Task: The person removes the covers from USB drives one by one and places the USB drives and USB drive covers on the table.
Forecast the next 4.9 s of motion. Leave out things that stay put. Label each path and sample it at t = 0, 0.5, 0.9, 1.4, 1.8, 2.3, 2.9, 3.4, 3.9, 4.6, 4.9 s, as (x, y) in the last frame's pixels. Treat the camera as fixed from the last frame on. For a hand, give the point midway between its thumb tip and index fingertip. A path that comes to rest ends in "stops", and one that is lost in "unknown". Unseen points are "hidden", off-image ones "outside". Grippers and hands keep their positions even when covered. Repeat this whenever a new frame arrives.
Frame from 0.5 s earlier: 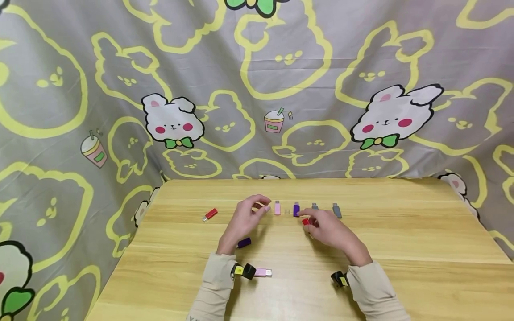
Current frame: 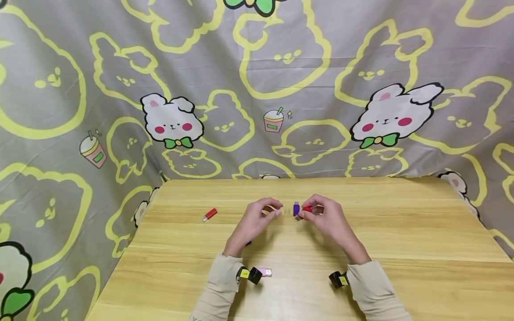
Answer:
red USB drive: (307, 210) (299, 213) (295, 213) (293, 216) (293, 216) (302, 213) (279, 230) (274, 228) stops
clear USB cover: (298, 217) (289, 214) (288, 214) (287, 215) (286, 216) (265, 205) (259, 213) (255, 218) (263, 224) stops
left hand: (282, 211) (292, 215) (291, 215) (291, 216) (288, 215) (266, 206) (260, 214) (258, 218) (265, 224) unknown
right hand: (302, 213) (297, 214) (294, 216) (294, 219) (294, 220) (300, 216) (280, 226) (276, 226) (282, 219) (285, 223) (270, 245)

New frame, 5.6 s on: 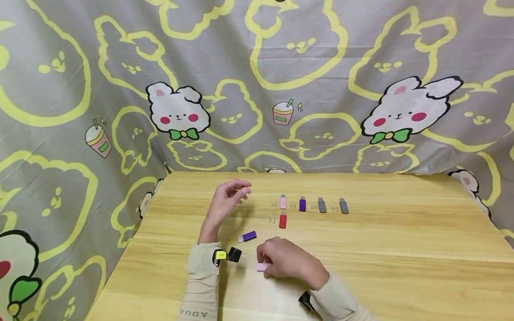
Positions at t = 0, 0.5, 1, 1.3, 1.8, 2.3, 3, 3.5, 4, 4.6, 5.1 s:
pink USB drive: (263, 267) (265, 265) (284, 230) (293, 215) (292, 210) (293, 213) (293, 214) (293, 215) (292, 216) (294, 219) (298, 211)
clear USB cover: hidden hidden (287, 240) (287, 220) (284, 210) (287, 211) (288, 212) (287, 212) (287, 213) (285, 213) (274, 205)
left hand: (249, 188) (252, 188) (261, 192) (268, 197) (287, 210) (291, 211) (289, 214) (288, 214) (288, 214) (283, 211) (276, 205)
right hand: (264, 273) (264, 269) (279, 230) (293, 214) (295, 211) (293, 214) (292, 217) (292, 217) (291, 219) (294, 222) (298, 214)

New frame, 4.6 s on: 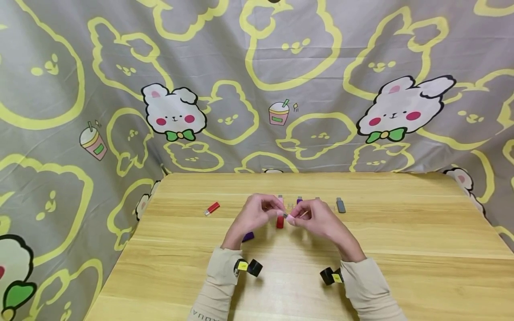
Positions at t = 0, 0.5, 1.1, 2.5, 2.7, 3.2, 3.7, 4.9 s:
pink USB drive: (291, 218) (294, 211) (305, 219) stops
purple USB drive: (248, 236) (248, 236) (248, 236) (248, 236) (248, 236) (248, 236) (248, 236) (263, 222)
clear USB cover: (282, 213) (271, 205) (274, 207) hidden hidden (293, 221) stops
clear USB cover: (238, 240) (238, 240) (238, 240) (238, 240) (238, 240) (238, 240) (238, 240) (256, 223)
left hand: (279, 211) (272, 206) (275, 208) (296, 221) (296, 221) (284, 205) (226, 183) (242, 189)
right hand: (291, 222) (295, 214) (307, 215) (313, 212) (313, 212) (310, 212) (263, 231) (260, 227)

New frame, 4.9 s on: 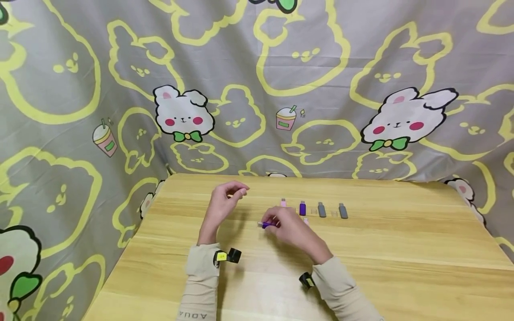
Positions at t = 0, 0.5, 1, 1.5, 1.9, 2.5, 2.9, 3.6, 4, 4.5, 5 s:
purple USB drive: (267, 224) (284, 210) (287, 211) (288, 212) (305, 205) (331, 227) (330, 228) stops
clear USB cover: (260, 225) (278, 209) (280, 210) (280, 209) (270, 202) (284, 211) (294, 215) hidden hidden hidden (317, 230)
left hand: (247, 190) (278, 208) (284, 210) (280, 207) (272, 202) (287, 212) (296, 216) unknown
right hand: (264, 229) (283, 214) (287, 212) (291, 213) (306, 205) (330, 220) (330, 223) (334, 224) (337, 219) (337, 218) (326, 213)

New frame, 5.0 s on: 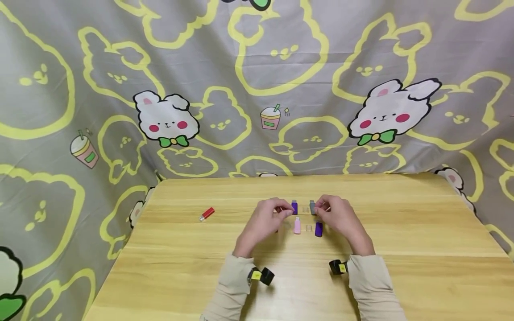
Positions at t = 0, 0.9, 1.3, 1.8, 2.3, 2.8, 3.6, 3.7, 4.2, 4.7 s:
red USB drive: (208, 213) (208, 213) (208, 213) (205, 214) (210, 217) (236, 217) (281, 212) (281, 212) (281, 213) (281, 216)
clear USB cover: (202, 218) (202, 218) (202, 218) (200, 218) (205, 220) (229, 218) (275, 210) (274, 210) (274, 212) (274, 215)
left hand: (293, 212) (189, 190) (180, 196) (179, 197) (183, 197) (189, 196) (259, 203) (267, 207) (278, 212) (278, 214)
right hand: (316, 211) (240, 217) (215, 216) (205, 218) (212, 219) (234, 220) (280, 216) stops

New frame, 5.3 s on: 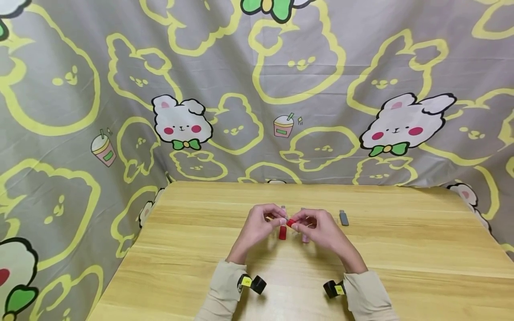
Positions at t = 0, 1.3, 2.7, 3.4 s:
red USB drive: (291, 223) (297, 223) (354, 240) (353, 239)
clear USB cover: (284, 221) (283, 215) (317, 233) hidden
left hand: (288, 221) (282, 214) (317, 233) unknown
right hand: (292, 226) (299, 227) (358, 238) unknown

